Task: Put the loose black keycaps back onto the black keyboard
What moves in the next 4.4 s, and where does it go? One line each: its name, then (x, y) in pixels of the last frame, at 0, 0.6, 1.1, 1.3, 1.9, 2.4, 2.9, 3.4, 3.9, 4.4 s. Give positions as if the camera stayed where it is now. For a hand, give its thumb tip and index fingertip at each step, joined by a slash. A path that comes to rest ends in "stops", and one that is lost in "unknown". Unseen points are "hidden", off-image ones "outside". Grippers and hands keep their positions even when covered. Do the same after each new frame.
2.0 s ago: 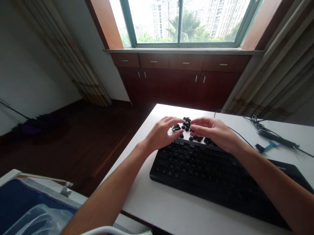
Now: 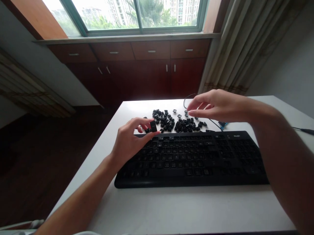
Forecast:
long black keycap: (154, 127) (156, 128) (156, 126) (165, 116) (229, 120) (226, 135) (222, 141) (222, 145) (225, 138) (236, 121)
left hand: (158, 134)/(153, 122) (161, 135)/(157, 122) (157, 134)/(157, 122) (147, 126)/(141, 111) (150, 125)/(151, 119) (159, 131)/(160, 127) (162, 132)/(162, 130) (168, 147)/(172, 143) (174, 166)/(184, 165) (174, 165)/(185, 164)
right hand: (190, 116)/(188, 114) (170, 130)/(166, 125) (154, 132)/(159, 128) (163, 124)/(163, 113) (232, 119)/(229, 115) (231, 141)/(224, 135) (230, 154)/(221, 140) (231, 152)/(220, 144) (233, 145)/(222, 135) (245, 118)/(230, 118)

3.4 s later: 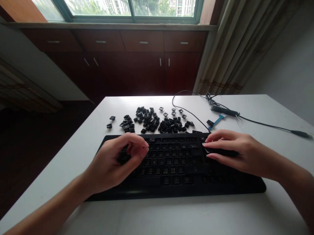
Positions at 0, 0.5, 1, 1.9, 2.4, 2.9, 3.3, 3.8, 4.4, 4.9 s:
long black keycap: (206, 149) (209, 142) (223, 123) (217, 129) (207, 154) (206, 157) (206, 158) (207, 158) (206, 160) hidden
left hand: (143, 153)/(146, 149) (148, 175)/(158, 175) (147, 174)/(159, 174) (149, 175)/(160, 173) (151, 176)/(161, 176) stops
right hand: (215, 158)/(204, 149) (216, 152)/(207, 139) (232, 120)/(216, 119) (225, 137)/(216, 128) (214, 164)/(207, 152) (215, 167)/(206, 157) (216, 167)/(206, 159) (215, 165)/(208, 155) (217, 167)/(206, 160) (212, 132)/(206, 132)

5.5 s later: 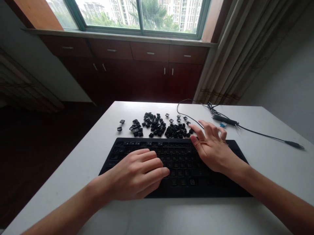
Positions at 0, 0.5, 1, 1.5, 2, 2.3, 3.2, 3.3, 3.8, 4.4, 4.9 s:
left hand: (159, 174)/(168, 174) (159, 171)/(169, 170) (150, 121)/(153, 118) (157, 136)/(163, 130) (160, 135)/(163, 130) (161, 133)/(163, 129) (166, 130)/(166, 123) (166, 130)/(167, 122) (166, 126)/(169, 120) (169, 125)/(168, 124) (166, 130)/(170, 123)
right hand: (194, 138)/(190, 127) (192, 140)/(190, 129) (186, 130)/(184, 128) (187, 129)/(181, 127) (176, 128)/(178, 128) (176, 128)/(178, 128) (171, 125)/(169, 118) (171, 125)/(169, 118) (173, 124)/(172, 119) (176, 126)/(172, 123) (177, 125)/(172, 123)

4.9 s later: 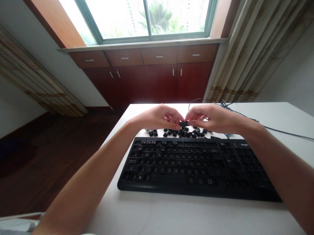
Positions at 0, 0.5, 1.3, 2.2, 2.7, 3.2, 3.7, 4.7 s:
wide black keycap: (184, 124) (184, 124) (183, 128) (187, 125) (185, 124) (184, 112) (189, 115) (190, 122)
left hand: (181, 129)/(184, 122) (183, 128)/(184, 124) (180, 136)/(183, 127) (183, 130)/(186, 124) (184, 129)/(185, 124) (187, 116)/(184, 112) (187, 117)/(185, 118) (188, 126)/(186, 126)
right hand: (191, 124)/(187, 122) (188, 125)/(185, 123) (189, 130)/(186, 125) (192, 129)/(187, 124) (192, 129)/(184, 121) (185, 123)/(186, 112) (190, 122)/(187, 116) (194, 128)/(188, 121)

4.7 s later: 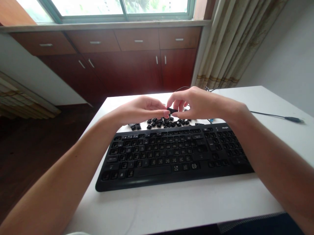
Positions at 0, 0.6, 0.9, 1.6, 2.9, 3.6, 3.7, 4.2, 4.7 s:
wide black keycap: (172, 111) (173, 115) (172, 116) (171, 116) (170, 126) (161, 128) (159, 126) (133, 131) (129, 141)
left hand: (169, 115)/(169, 116) (168, 120)/(167, 119) (166, 121)/(166, 118) (165, 120)/(165, 119) (145, 131)/(148, 128) (146, 135)/(150, 130) (149, 134)/(152, 130) (129, 140)/(141, 128) (120, 142)/(136, 140)
right hand: (176, 116)/(169, 110) (179, 120)/(171, 115) (179, 120)/(169, 115) (175, 121)/(170, 116) (172, 129)/(171, 127) (164, 130)/(160, 126) (163, 129)/(159, 125) (139, 139)/(136, 132) (134, 147)/(132, 137)

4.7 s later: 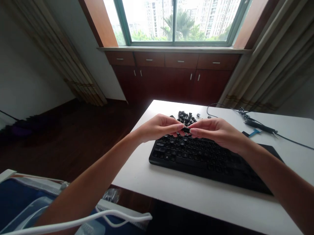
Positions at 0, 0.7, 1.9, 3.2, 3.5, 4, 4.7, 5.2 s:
wide black keycap: (186, 130) (231, 167) (258, 161) (237, 121) (228, 121) (229, 122) hidden hidden
left hand: (184, 128)/(187, 132) (191, 142)/(197, 141) (193, 155)/(213, 153) (194, 156)/(204, 154) (194, 155)/(203, 154) (194, 155)/(201, 153) (174, 111)/(174, 109) (174, 116)/(177, 113)
right hand: (194, 133)/(186, 129) (243, 177)/(237, 168) (269, 175)/(266, 162) (241, 125)/(239, 123) (232, 122)/(230, 120) (232, 124)/(231, 119) (216, 116)/(215, 114) (205, 122)/(202, 120)

